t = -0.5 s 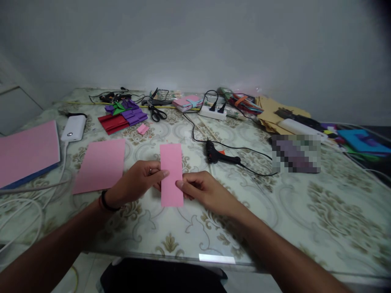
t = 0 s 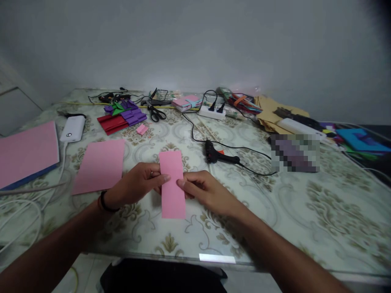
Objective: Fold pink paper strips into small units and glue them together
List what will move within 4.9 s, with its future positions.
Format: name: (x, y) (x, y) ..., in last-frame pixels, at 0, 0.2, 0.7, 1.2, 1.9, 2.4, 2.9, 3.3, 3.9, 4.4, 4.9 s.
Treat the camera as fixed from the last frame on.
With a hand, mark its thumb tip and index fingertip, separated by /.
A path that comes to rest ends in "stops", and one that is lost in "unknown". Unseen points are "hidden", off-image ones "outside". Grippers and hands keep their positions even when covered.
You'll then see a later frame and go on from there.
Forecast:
folded pink paper: (172, 184) (171, 189) (172, 196) (173, 202) (175, 212) (170, 217) (172, 208) (170, 202) (156, 168) (182, 195) (179, 194)
left hand: (173, 177)/(171, 185) (173, 176)/(170, 186) (173, 183)/(169, 191) (174, 188)/(165, 196) (173, 182)/(182, 175) (172, 183)/(179, 179) (173, 180)/(173, 180) (167, 169)/(165, 175) (141, 146)/(142, 150) (170, 170)/(171, 175) (173, 175)/(173, 181)
right hand: (176, 181)/(188, 197) (175, 184)/(188, 201) (174, 183)/(186, 199) (174, 183)/(192, 199) (172, 184)/(189, 200) (178, 180)/(192, 199) (175, 184)/(186, 195) (173, 189)/(184, 200) (189, 185)/(195, 191) (179, 178)/(179, 179) (179, 182)/(180, 186)

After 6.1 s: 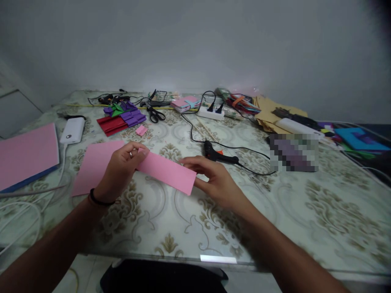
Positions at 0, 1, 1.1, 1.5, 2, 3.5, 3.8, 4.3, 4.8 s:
folded pink paper: (164, 171) (169, 184) (164, 181) (170, 190) (170, 187) (173, 183) (172, 188) (176, 181) (175, 181)
left hand: (148, 151)/(147, 154) (165, 176)/(167, 172) (164, 175)/(167, 172) (167, 186)/(172, 186) (171, 186)/(173, 189) (168, 179)/(171, 180) (167, 185)/(170, 188) (154, 179)/(158, 179) (164, 174)/(166, 174)
right hand: (184, 175)/(178, 163) (191, 173)/(185, 176) (198, 167)/(188, 171) (182, 184)/(178, 186) (177, 189)/(178, 191) (180, 181)/(181, 186) (175, 187)/(178, 192) (191, 178)/(191, 182) (188, 178)/(187, 181)

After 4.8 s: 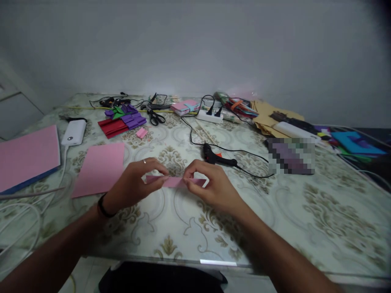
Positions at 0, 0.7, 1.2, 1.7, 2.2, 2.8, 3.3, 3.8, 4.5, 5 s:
folded pink paper: (174, 182) (172, 188) (171, 185) (171, 189) (184, 166) (171, 169) (167, 166) (175, 176) (173, 182) (160, 182)
left hand: (163, 176)/(166, 175) (161, 184)/(164, 188) (155, 180)/(159, 182) (158, 184)/(161, 187) (155, 164)/(156, 168) (165, 174)/(163, 181) (166, 173)/(162, 180) (163, 175)/(165, 179) (166, 178)/(165, 182) (163, 169)/(162, 174)
right hand: (188, 180)/(187, 183) (186, 188)/(184, 191) (190, 179)/(188, 178) (183, 189)/(182, 193) (192, 164)/(194, 168) (183, 171)/(184, 167) (169, 188)/(171, 165) (180, 174)/(176, 169) (177, 177)/(175, 167) (188, 183)/(169, 169)

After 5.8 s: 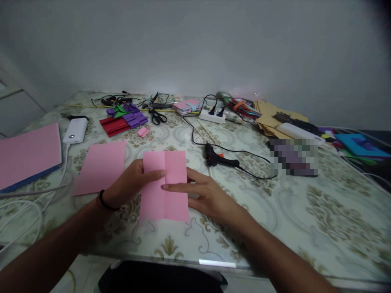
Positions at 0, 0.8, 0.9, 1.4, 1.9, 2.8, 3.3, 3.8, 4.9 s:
folded pink paper: (164, 185) (175, 179) (175, 179) (177, 178) (179, 183) (178, 184) (178, 184) (178, 181) (178, 184)
left hand: (168, 173)/(167, 175) (169, 172)/(169, 179) (169, 175)/(167, 180) (169, 178)/(167, 180) (171, 179)/(166, 187) (170, 178)/(166, 185) stops
right hand: (175, 199)/(161, 188) (179, 180)/(181, 189) (178, 180)/(183, 189) (182, 173)/(181, 176) (183, 176)/(182, 180) (182, 175)/(181, 180) (182, 175)/(181, 177) (185, 171)/(184, 175) (190, 166)/(192, 175)

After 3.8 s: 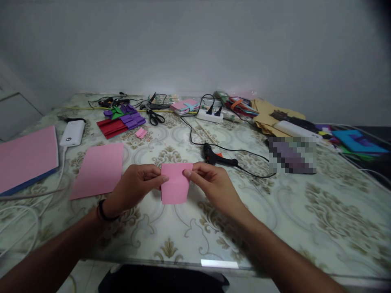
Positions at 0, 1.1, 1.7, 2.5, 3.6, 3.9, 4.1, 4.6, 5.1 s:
folded pink paper: (176, 182) (176, 186) (173, 184) (173, 184) (173, 176) (173, 175) (172, 174) (171, 170) (168, 165)
left hand: (169, 178)/(167, 183) (169, 179)/(165, 185) (167, 177)/(163, 183) (167, 178)/(163, 182) (168, 178)/(163, 186) (168, 179)/(163, 185) (167, 175)/(162, 184) (164, 171)/(156, 183) (160, 165)/(155, 176)
right hand: (183, 171)/(182, 176) (188, 166)/(191, 175) (182, 172)/(192, 184) (179, 178)/(196, 190) (180, 176)/(194, 189) (178, 177)/(195, 189) (177, 178)/(193, 191) (177, 177)/(189, 192) (178, 179)/(184, 192)

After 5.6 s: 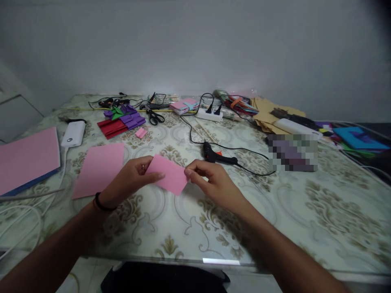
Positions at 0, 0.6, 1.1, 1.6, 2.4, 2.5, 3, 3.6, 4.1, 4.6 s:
folded pink paper: (167, 174) (172, 191) (170, 193) (169, 188) (177, 193) (177, 192) (176, 196) (173, 198) (169, 191) (172, 196)
left hand: (167, 176)/(164, 176) (171, 183)/(173, 187) (168, 183)/(172, 186) (164, 179)/(167, 183) (162, 187)/(161, 190) (161, 184)/(158, 188) (165, 187)/(164, 189) (165, 191)/(166, 194) (160, 184)/(158, 188) (165, 188)/(167, 192)
right hand: (184, 170)/(185, 180) (179, 183)/(177, 186) (185, 190)/(184, 190) (182, 182)/(181, 182) (187, 187)/(187, 190) (189, 185)/(190, 188) (183, 187)/(182, 189) (184, 195)/(184, 194) (187, 181)/(185, 181) (181, 192)/(179, 192)

